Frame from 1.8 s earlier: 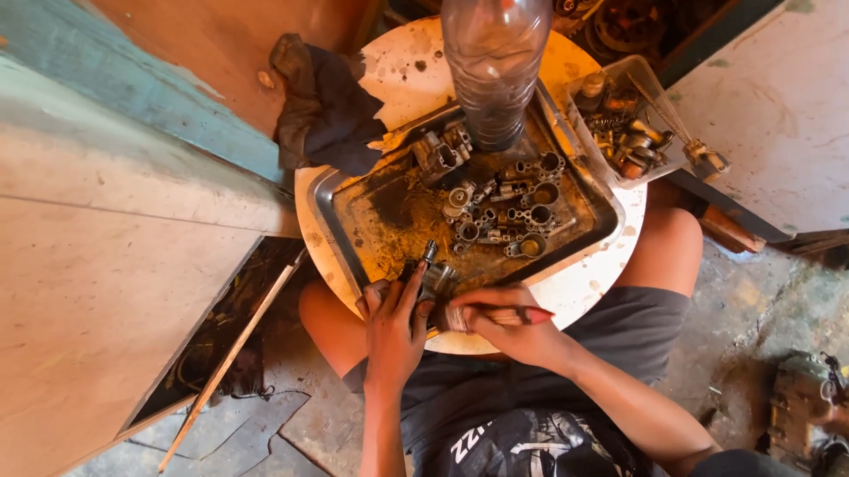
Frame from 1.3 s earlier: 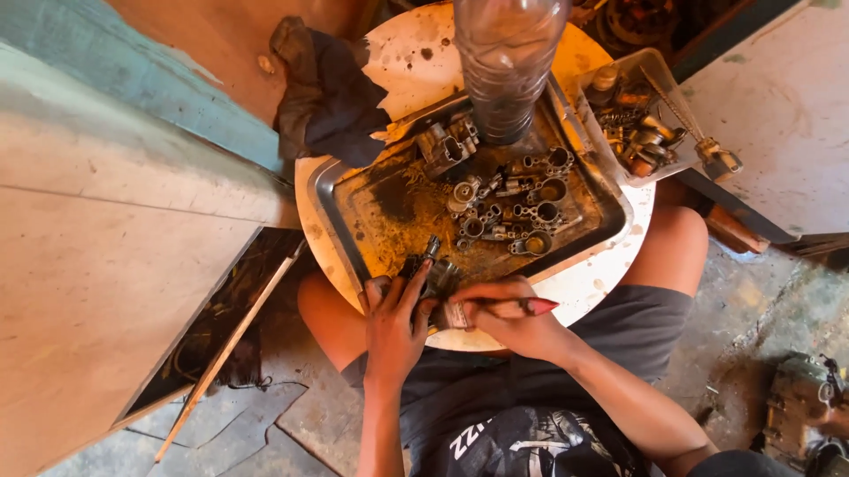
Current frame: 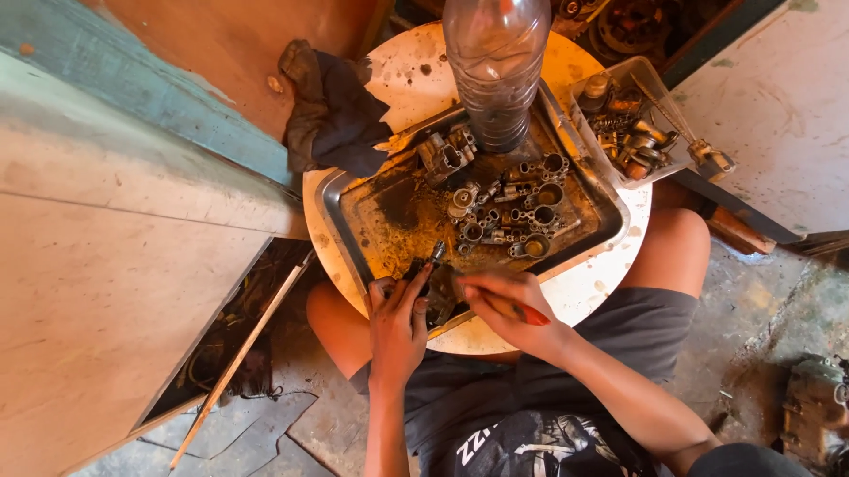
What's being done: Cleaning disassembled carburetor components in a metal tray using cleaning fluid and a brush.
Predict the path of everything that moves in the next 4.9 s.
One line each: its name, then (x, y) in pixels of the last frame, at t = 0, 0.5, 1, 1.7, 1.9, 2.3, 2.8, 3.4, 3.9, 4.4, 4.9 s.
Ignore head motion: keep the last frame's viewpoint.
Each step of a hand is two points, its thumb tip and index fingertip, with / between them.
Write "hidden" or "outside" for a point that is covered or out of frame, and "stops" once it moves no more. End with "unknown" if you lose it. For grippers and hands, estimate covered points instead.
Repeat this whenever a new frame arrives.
paintbrush with red-tipped wooden handle: (494, 302) (510, 294) (498, 302) (502, 306) (501, 307) (504, 310) (505, 311) (505, 316) (498, 316) (492, 336) (467, 322)
dark greasy carburetor body: (435, 288) (437, 286) (436, 287) (436, 285) (439, 287) (437, 286) (424, 312) (425, 305) (426, 303) (427, 302) (419, 308)
left hand: (421, 292)/(435, 263) (420, 292)/(436, 261) (420, 294)/(434, 263) (416, 292)/(433, 261) (418, 293)/(437, 262) (419, 290)/(432, 259) (423, 295)/(423, 282) (417, 313)/(409, 280) (432, 319)/(429, 284) (445, 321)/(425, 280) (439, 331)/(386, 290)
right hand: (466, 285)/(456, 277) (481, 277)/(470, 267) (469, 295)/(451, 285) (469, 310)/(450, 303) (471, 304)/(456, 297) (472, 307)/(454, 299) (479, 315)/(461, 311) (475, 324)/(462, 309) (467, 313)/(459, 302) (470, 335)/(454, 317) (452, 329)/(440, 315)

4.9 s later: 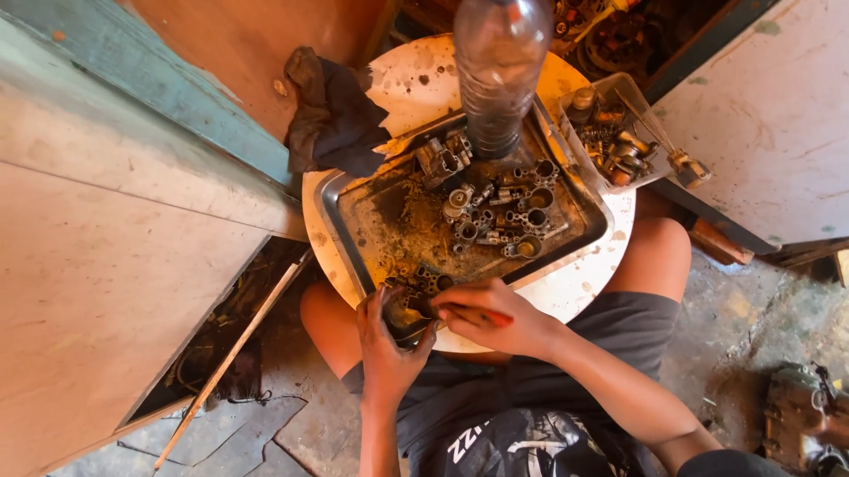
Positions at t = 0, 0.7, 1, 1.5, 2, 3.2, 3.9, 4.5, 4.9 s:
paintbrush with red-tipped wooden handle: (462, 313) (420, 284) (423, 275) (410, 268) (435, 265) (430, 262) (419, 288) (425, 299) (426, 298)
left hand: (433, 326)/(383, 283) (439, 301)/(406, 273) (443, 300)/(407, 273) (444, 298)/(408, 278) (445, 300)/(408, 273) (444, 299)/(418, 282) (440, 296)/(414, 284) stops
right hand: (448, 319)/(436, 306) (415, 304)/(428, 294) (416, 287)/(417, 287) (403, 288)/(396, 292) (425, 280)/(414, 283) (424, 285)/(418, 276) (419, 301)/(423, 301) (423, 306)/(426, 308) (429, 307)/(424, 309)

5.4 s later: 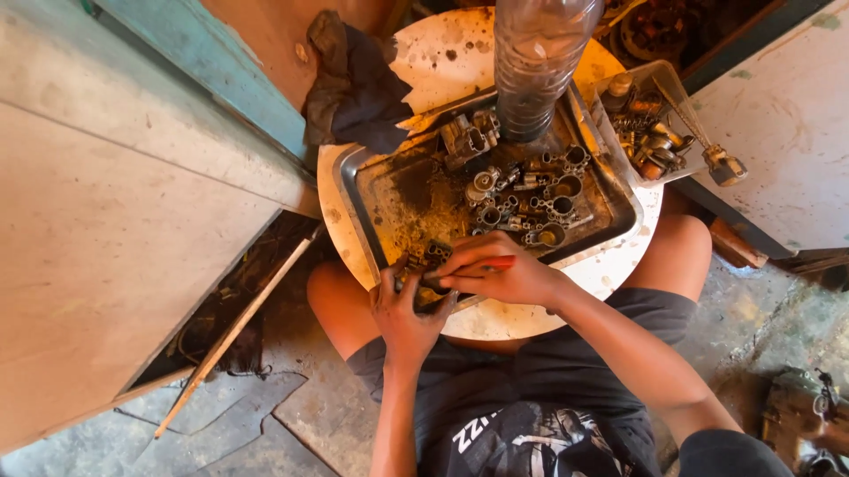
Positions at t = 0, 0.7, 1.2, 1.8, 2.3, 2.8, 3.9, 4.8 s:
paintbrush with red-tipped wooden handle: (467, 269) (498, 288) (500, 291) (483, 250) (442, 287) (456, 269) (504, 280) (480, 248)
left hand: (456, 287)/(430, 276) (457, 283)/(427, 268) (454, 286)/(424, 260) (456, 285)/(422, 274) (449, 280)/(421, 286) (454, 287)/(425, 286) (425, 258)/(425, 289) (414, 263)/(422, 292)
right hand: (444, 282)/(442, 281) (473, 280)/(462, 277) (480, 295)/(465, 302) (461, 252)/(464, 261) (425, 278)/(448, 292) (438, 269)/(437, 275) (480, 274)/(471, 276) (456, 260)/(452, 257)

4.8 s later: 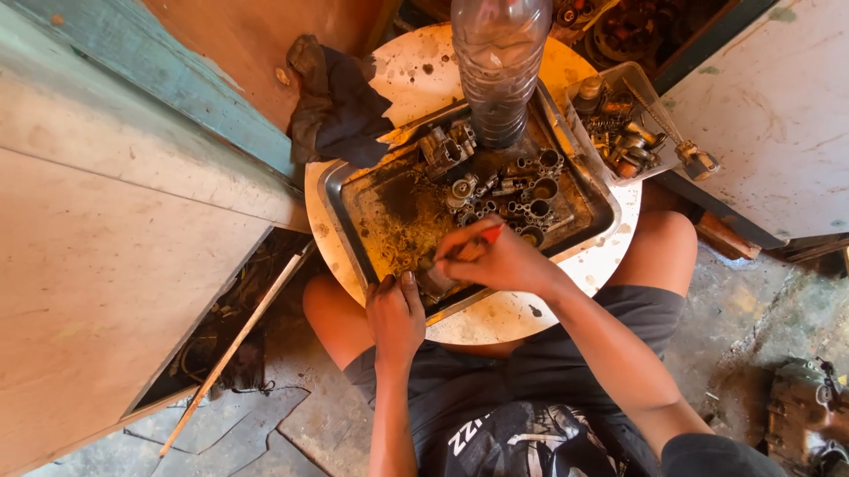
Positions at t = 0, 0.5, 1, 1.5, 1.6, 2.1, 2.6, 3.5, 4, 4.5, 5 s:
paintbrush with red-tipped wooden handle: (464, 254) (467, 260) (490, 260) (507, 282) (505, 283) (505, 300) (501, 312) (513, 290) (500, 282) (510, 270) (510, 291)
left hand: (407, 272)/(416, 299) (405, 268)/(415, 302) (403, 270)/(414, 310) (403, 270)/(413, 307) (403, 269)/(416, 306) (409, 267)/(422, 302) (429, 272)/(421, 316) (434, 277)/(416, 264) (428, 277)/(439, 247) stops
right hand: (442, 266)/(439, 264) (454, 278)/(447, 280) (464, 266)/(463, 262) (479, 281)/(469, 277) (476, 279)/(463, 267) (477, 294)/(475, 287) (480, 305)/(471, 296) (489, 282)/(487, 275) (483, 287)/(480, 283) (486, 272)/(485, 264) (482, 277)/(480, 270)

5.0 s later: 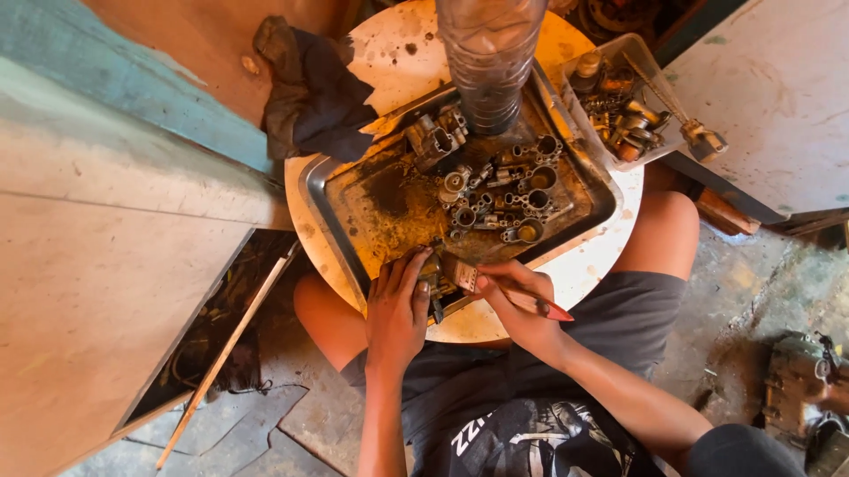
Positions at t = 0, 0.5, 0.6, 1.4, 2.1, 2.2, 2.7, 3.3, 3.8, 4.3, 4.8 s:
paintbrush with red-tipped wooden handle: (504, 291) (504, 293) (500, 277) (498, 287) (504, 304) (509, 270) (496, 316) (494, 313) (502, 322) (504, 278) (481, 315)
left hand: (420, 282)/(431, 248) (424, 282)/(431, 249) (423, 282)/(432, 248) (425, 282)/(431, 248) (422, 283)/(430, 249) (422, 283)/(428, 249) (420, 283)/(429, 250) (417, 281)/(431, 251) (414, 282)/(430, 251) (412, 265)/(415, 256) (413, 261)/(418, 262)
right hand: (474, 277)/(471, 270) (482, 298)/(484, 296) (478, 280)/(479, 276) (476, 291)/(475, 287) (479, 307)/(480, 305) (480, 269)/(483, 261) (468, 316)/(474, 314) (459, 315)/(459, 317) (471, 315)/(464, 319) (475, 278)/(461, 265) (499, 329)/(441, 302)

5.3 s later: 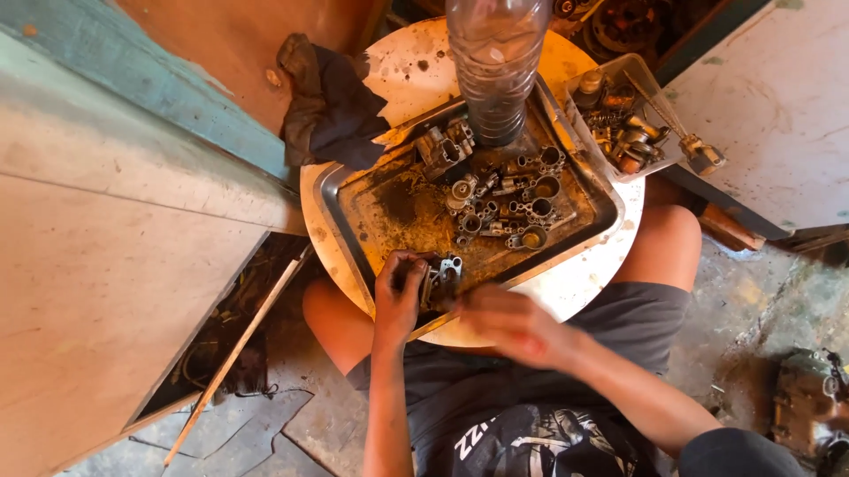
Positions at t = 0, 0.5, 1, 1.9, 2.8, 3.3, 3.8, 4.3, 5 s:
paintbrush with red-tipped wooden handle: (494, 327) (486, 295) (489, 304) (493, 364) (471, 340) (473, 330) (478, 323) (482, 320) (466, 324)
dark greasy carburetor body: (435, 282) (435, 281) (436, 281) (419, 287) (420, 267) (423, 260) (425, 266) stops
left hand: (422, 262)/(425, 266) (424, 259)/(429, 263) (423, 263)/(428, 266) (401, 248)/(419, 249) (392, 246)/(412, 242) (395, 247)/(399, 239) (413, 244)/(395, 239) (411, 239)/(387, 240) (411, 256)/(418, 264)
right hand: (483, 328)/(459, 325) (490, 312)/(448, 281) (467, 309)/(463, 308) (462, 364)/(459, 365) (456, 342)/(435, 317) (451, 323)/(443, 311) (460, 319)/(449, 310) (458, 308)/(444, 298) (450, 318)/(441, 319)

